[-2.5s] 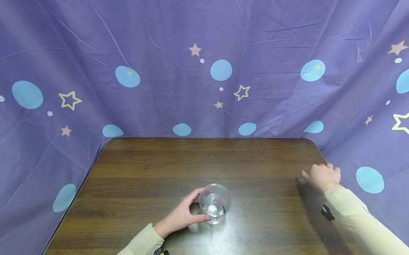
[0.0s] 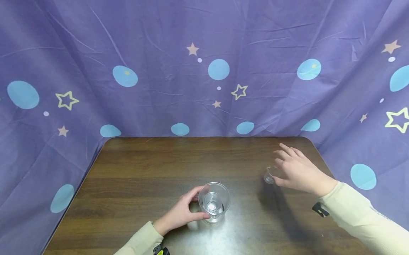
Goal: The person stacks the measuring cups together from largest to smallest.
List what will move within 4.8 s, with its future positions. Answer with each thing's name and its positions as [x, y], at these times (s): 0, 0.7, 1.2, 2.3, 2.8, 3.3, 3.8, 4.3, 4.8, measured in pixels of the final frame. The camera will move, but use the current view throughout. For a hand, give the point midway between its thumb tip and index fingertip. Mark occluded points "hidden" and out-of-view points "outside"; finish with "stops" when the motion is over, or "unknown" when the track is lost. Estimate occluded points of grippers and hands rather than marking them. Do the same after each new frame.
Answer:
smallest clear measuring cup: [272, 176] [265, 179] [256, 181] [234, 189] [224, 192] [216, 198] [213, 202] stops
right hand: [271, 175] [265, 177] [256, 178] [233, 187] [223, 191] [213, 195] [210, 195] stops

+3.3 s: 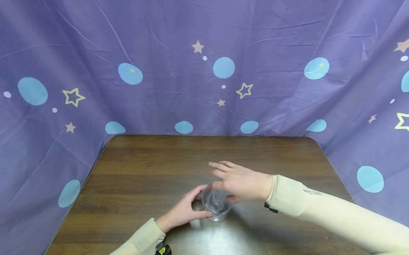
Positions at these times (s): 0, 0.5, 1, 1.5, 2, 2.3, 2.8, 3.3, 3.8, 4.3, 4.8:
right hand: [216, 194] [213, 194] [213, 193] [212, 194] [211, 193] [210, 193] [211, 191] [215, 192] [228, 187] [237, 185] [243, 184]

